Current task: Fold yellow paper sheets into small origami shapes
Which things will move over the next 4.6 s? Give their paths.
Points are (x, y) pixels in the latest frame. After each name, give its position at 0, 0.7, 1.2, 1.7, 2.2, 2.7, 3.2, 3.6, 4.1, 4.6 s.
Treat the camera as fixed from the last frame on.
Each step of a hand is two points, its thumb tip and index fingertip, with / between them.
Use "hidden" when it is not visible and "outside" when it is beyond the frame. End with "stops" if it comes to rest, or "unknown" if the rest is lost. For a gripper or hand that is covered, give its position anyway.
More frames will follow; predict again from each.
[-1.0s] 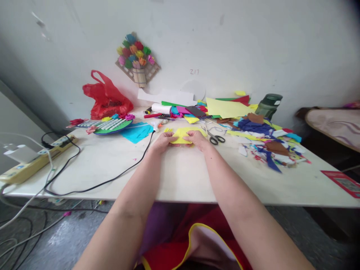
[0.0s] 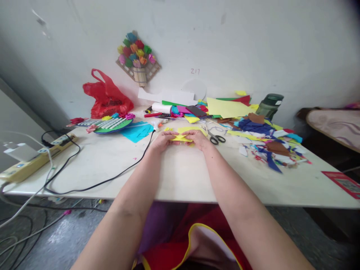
left hand: (176, 137)/(179, 134) (177, 136)/(178, 135) (180, 139)/(180, 133) (181, 140)/(181, 135) (181, 142)/(182, 134) (179, 135)/(180, 135) (179, 134)/(180, 134) (181, 138)/(178, 140) (174, 126)/(178, 134) (180, 132)/(179, 135)
right hand: (185, 137)/(181, 134) (185, 138)/(181, 135) (185, 132)/(185, 135) (183, 135)/(187, 137) (182, 136)/(186, 139) (182, 139)/(186, 140) (182, 139)/(186, 139) (180, 139)/(185, 140) (180, 135)/(183, 139) (180, 133)/(181, 135)

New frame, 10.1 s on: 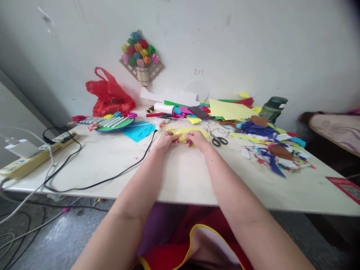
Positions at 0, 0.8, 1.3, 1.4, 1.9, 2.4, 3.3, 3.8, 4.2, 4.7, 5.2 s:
yellow paper sheet folded into a narrow shape: (181, 137) (178, 134) (180, 134) (181, 134) (178, 134) (179, 133) (176, 132) (176, 131) (175, 131) (177, 132) (179, 133)
left hand: (183, 135)/(177, 138) (171, 127)/(172, 131) (181, 131)/(176, 135) (179, 130)/(175, 134) (179, 130)/(174, 133) (179, 129)/(174, 133) (177, 128)/(174, 131) (177, 127)/(174, 130) (175, 127)/(172, 129) (180, 130)/(177, 133) (177, 127)/(175, 131)

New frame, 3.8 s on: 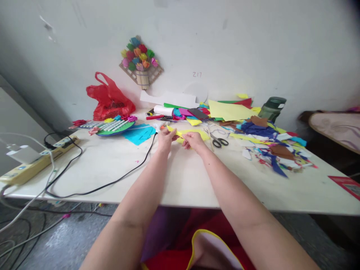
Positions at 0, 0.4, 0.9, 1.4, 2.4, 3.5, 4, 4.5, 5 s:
yellow paper sheet folded into a narrow shape: (176, 133) (176, 134) (178, 135) (180, 136) (177, 129) (160, 123) (163, 128) (163, 137) (163, 137)
left hand: (177, 129)/(174, 132) (175, 129)/(172, 131) (180, 132)/(177, 135) (177, 129)/(175, 133) (181, 131)/(178, 136) (162, 130)/(161, 130) (160, 134)/(161, 137) (158, 135)/(157, 135) (172, 132)/(172, 132)
right hand: (182, 136)/(183, 140) (182, 135)/(183, 141) (180, 138)/(182, 142) (180, 140)/(181, 143) (180, 137)/(182, 141) (189, 133)/(188, 136) (192, 132)/(191, 135) (198, 138)/(193, 135) (196, 137)/(193, 137)

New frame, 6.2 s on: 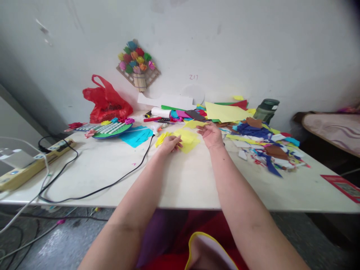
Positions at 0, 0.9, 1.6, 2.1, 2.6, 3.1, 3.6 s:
square yellow paper sheet: (187, 140) (185, 141) (183, 146) (185, 141) (186, 142) (184, 142) (181, 140)
right hand: (206, 124)/(206, 124) (188, 134)/(188, 130) (182, 143)/(182, 140) (185, 137)/(186, 135) (185, 137)/(184, 134) (186, 137)/(185, 134) (188, 133)/(189, 137)

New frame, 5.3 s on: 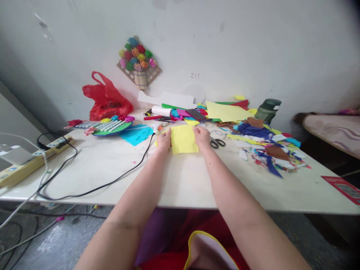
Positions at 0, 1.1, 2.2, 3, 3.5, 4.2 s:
square yellow paper sheet: (184, 140) (185, 143) (182, 141) (181, 142) (183, 147) (183, 147)
left hand: (171, 128)/(171, 138) (183, 136)/(178, 133) (179, 134)/(177, 137) (178, 134)/(175, 134) unknown
right hand: (194, 127)/(192, 132) (189, 130)/(188, 134) (188, 131)/(190, 124) (188, 135)/(189, 131) (186, 140)/(189, 141) (186, 141)/(188, 141)

